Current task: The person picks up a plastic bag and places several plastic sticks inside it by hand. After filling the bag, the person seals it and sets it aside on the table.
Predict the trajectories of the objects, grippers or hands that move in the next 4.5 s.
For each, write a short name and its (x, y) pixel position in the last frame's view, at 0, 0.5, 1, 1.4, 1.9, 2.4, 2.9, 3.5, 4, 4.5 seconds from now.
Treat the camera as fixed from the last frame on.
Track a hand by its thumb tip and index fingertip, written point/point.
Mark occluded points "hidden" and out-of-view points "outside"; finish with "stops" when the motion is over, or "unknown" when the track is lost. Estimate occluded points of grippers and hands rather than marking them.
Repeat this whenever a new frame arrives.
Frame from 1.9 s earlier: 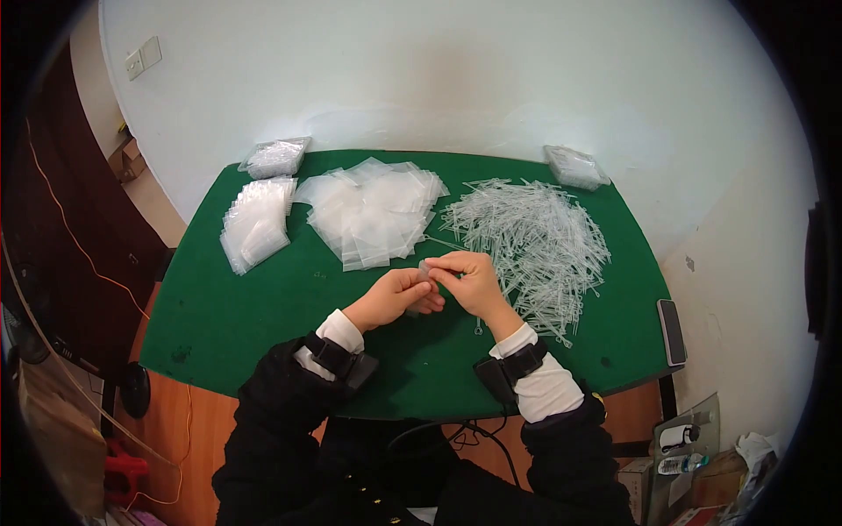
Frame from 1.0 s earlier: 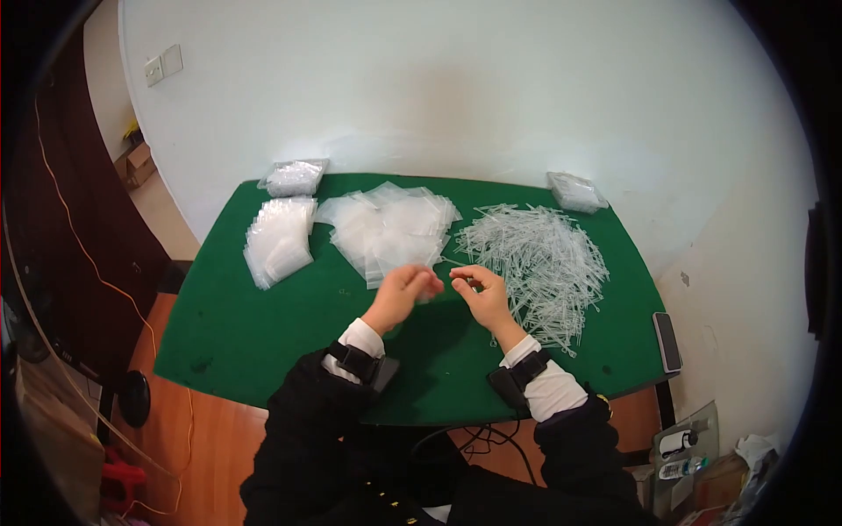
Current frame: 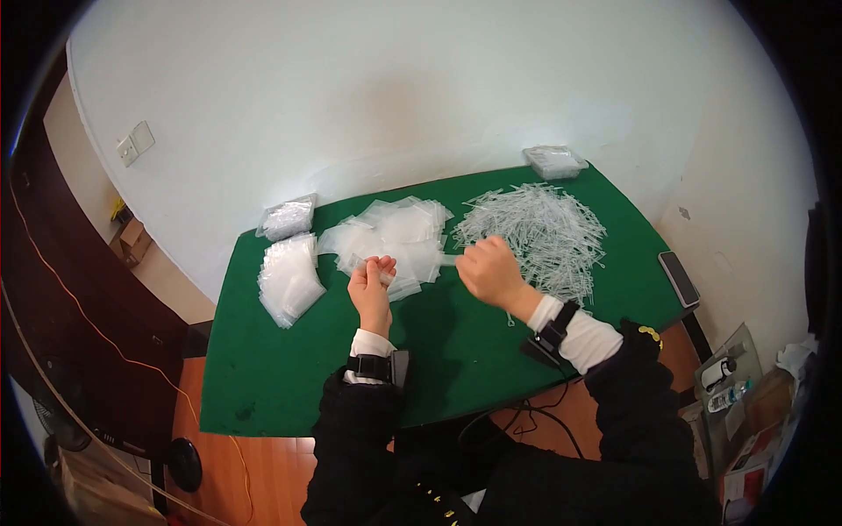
clear plastic zip bag: (451, 260) (456, 303) (452, 306) (433, 282) (432, 286) (433, 278) (428, 290) (457, 317) stops
bunch of clear plastic sticks: (383, 275) (397, 279) (397, 279) (403, 281) (421, 286) (426, 280) (400, 278) (448, 308) stops
left hand: (371, 261)/(377, 258) (388, 262)/(394, 261) (388, 262)/(396, 261) (388, 264)/(396, 261) (404, 269)/(414, 266) (418, 270)/(426, 265) (385, 262)/(392, 258) (445, 294)/(454, 296) (450, 303)/(457, 304) (437, 318)/(439, 304)
right hand: (457, 277)/(463, 272) (463, 327)/(432, 299) (463, 326)/(427, 292) (431, 303)/(431, 256) (430, 303)/(433, 261) (434, 293)/(443, 254) (441, 279)/(444, 278) (448, 265)/(443, 258) (442, 285)/(439, 286) (442, 289)/(441, 289)

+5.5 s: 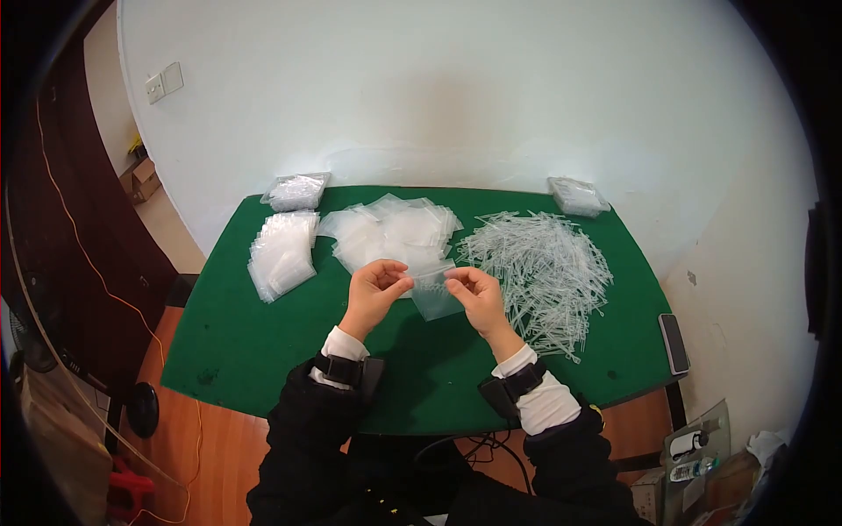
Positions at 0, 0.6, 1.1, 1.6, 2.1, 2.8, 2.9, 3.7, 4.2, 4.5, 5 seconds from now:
bunch of clear plastic sticks: (429, 283) (430, 293) (420, 291) (422, 297) (425, 302) (429, 303) (431, 300) (432, 300) (430, 303) (425, 306) (424, 309)
left hand: (409, 283)/(406, 270) (409, 282)/(412, 276) (400, 271)/(404, 269) (408, 284)/(413, 274) (422, 296)/(427, 286) (413, 281)/(427, 287) (418, 286)/(431, 292) (429, 307)/(431, 303) (430, 310)/(432, 306) (423, 292)/(433, 292) (407, 275)/(426, 280)
right hand: (451, 281)/(448, 278) (444, 289)/(440, 285) (440, 294)/(436, 284) (434, 298)/(435, 300) (438, 292)/(437, 295) (450, 280)/(451, 292) (452, 279)/(454, 290) (454, 278)/(457, 286) (451, 281)/(454, 288) (445, 285)/(450, 292) (443, 287)/(447, 293)

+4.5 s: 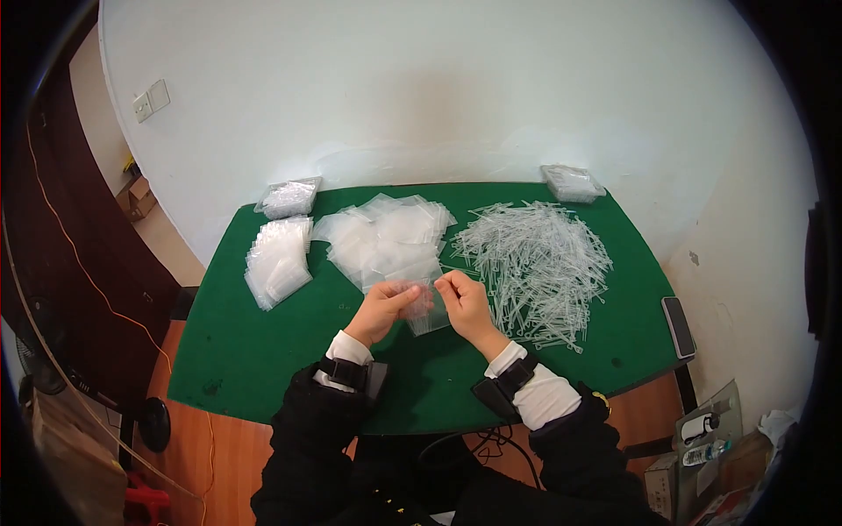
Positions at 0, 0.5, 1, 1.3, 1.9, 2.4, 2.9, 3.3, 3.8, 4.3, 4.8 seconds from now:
clear plastic zip bag: (422, 299) (424, 304) (430, 303) (420, 290) (433, 281) (430, 292) (430, 309) (431, 320) (427, 324) (429, 331) (435, 331)
bunch of clear plastic sticks: (420, 304) (418, 307) (426, 307) (416, 295) (430, 289) (433, 301) (433, 313) (433, 324) (429, 328) (430, 334) (436, 335)
left hand: (416, 290)/(427, 290) (399, 274)/(419, 278) (400, 276)/(419, 279) (392, 273)/(406, 274) (394, 270)/(413, 267) (417, 298)/(420, 294) (422, 302)/(424, 304) (420, 299)/(423, 305) (418, 298)/(416, 299) stops
right hand: (438, 282)/(443, 288) (436, 284)/(441, 290) (449, 274)/(452, 277) (447, 276)/(452, 272) (431, 288)/(426, 276) (450, 272)/(443, 286) (445, 277)/(442, 296) (437, 283)/(436, 291) stops

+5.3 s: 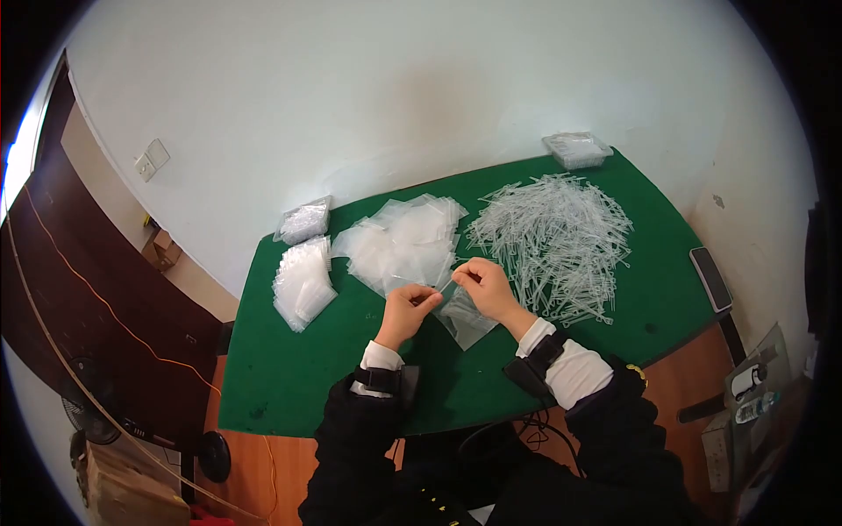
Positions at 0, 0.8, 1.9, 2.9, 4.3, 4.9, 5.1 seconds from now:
clear plastic zip bag: (463, 313) (463, 329) (457, 332) (456, 342) (457, 352) (456, 335) (459, 323)
bunch of clear plastic sticks: (464, 318) (463, 331) (460, 336) (459, 346) (459, 353) (458, 338) (463, 327)
left hand: (438, 298)/(435, 296) (441, 303)/(436, 299) (438, 307)/(434, 307) (445, 314)/(441, 314) (443, 324)/(439, 321) (440, 307)/(437, 306) (433, 302)/(431, 302)
right hand: (457, 277)/(458, 278) (449, 299)/(448, 296) (452, 294)/(453, 294) (449, 306)/(452, 305) (449, 317)/(449, 316) (454, 295)/(452, 294) (460, 284)/(459, 284)

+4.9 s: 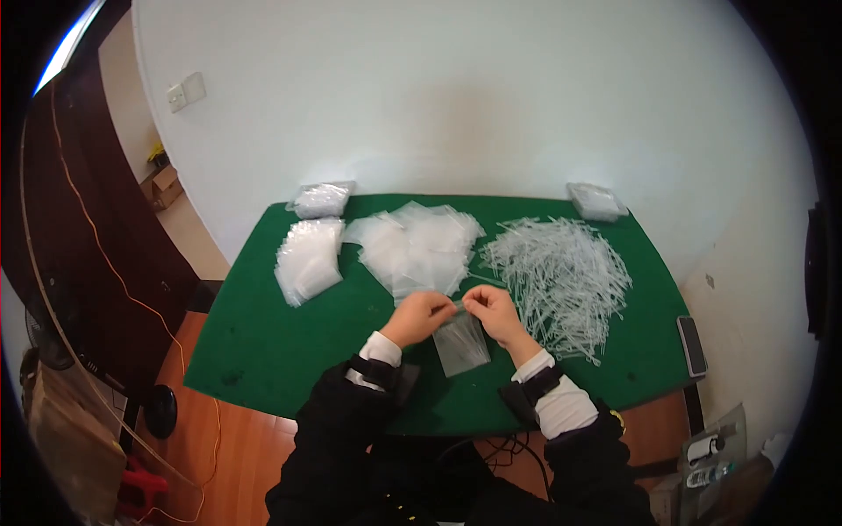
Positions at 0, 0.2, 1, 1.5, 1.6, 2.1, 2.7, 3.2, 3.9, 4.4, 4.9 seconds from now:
clear plastic zip bag: (460, 342) (466, 330) (469, 339) (478, 325) (473, 331) (453, 327) (453, 315) (463, 310) (467, 296) (468, 297) (457, 306)
bunch of clear plastic sticks: (462, 345) (468, 336) (470, 340) (479, 331) (474, 335) (453, 330) (454, 315) (470, 315) (475, 302) (472, 299) (461, 314)
left hand: (452, 311)/(448, 310) (447, 305)/(443, 305) (456, 309)/(452, 308) (449, 306)/(447, 304) (453, 305)/(449, 301) (449, 301)/(445, 303) (430, 286)/(423, 291) (452, 307)/(439, 309) (439, 301)/(444, 273) (446, 293)/(449, 286) (437, 288)/(437, 289)
right hand: (466, 303)/(465, 302) (475, 295)/(473, 294) (468, 302)/(468, 299) (480, 291)/(480, 289) (474, 296)/(474, 293) (461, 308)/(463, 309) (475, 293)/(477, 305) (495, 283)/(493, 295) (497, 280)/(493, 291) (489, 283)/(488, 286) (479, 293)/(476, 300)

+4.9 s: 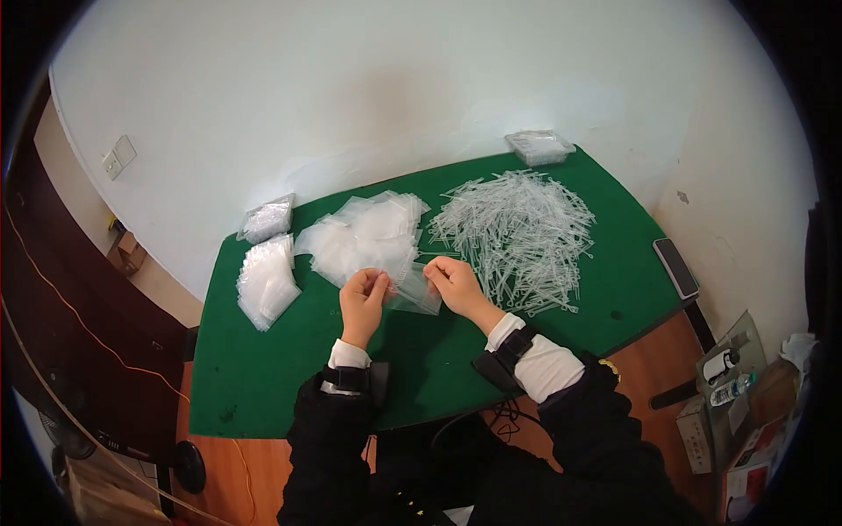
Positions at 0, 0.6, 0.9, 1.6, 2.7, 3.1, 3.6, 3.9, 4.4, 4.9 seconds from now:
clear plastic zip bag: (409, 289) (404, 294) (402, 298) (429, 326) (427, 332) (431, 315) (434, 328) (432, 323) (431, 328) (435, 319)
bunch of clear plastic sticks: (414, 296) (409, 300) (406, 303) (429, 329) (426, 335) (431, 320) (434, 331) stops
left hand: (384, 276)/(385, 278) (380, 278)/(382, 284) (381, 281)/(384, 288) (413, 300)/(409, 303) (409, 298)/(407, 295) (401, 299)/(401, 295) (409, 306)/(406, 303) stops
right hand: (427, 270)/(427, 278) (426, 274)/(428, 280) (438, 259)/(440, 265) (418, 286)/(421, 287) (414, 290)/(417, 291) (426, 275)/(429, 278) (417, 300)/(417, 297) (426, 291)/(428, 288) (416, 292)/(416, 292) (425, 278)/(426, 279)

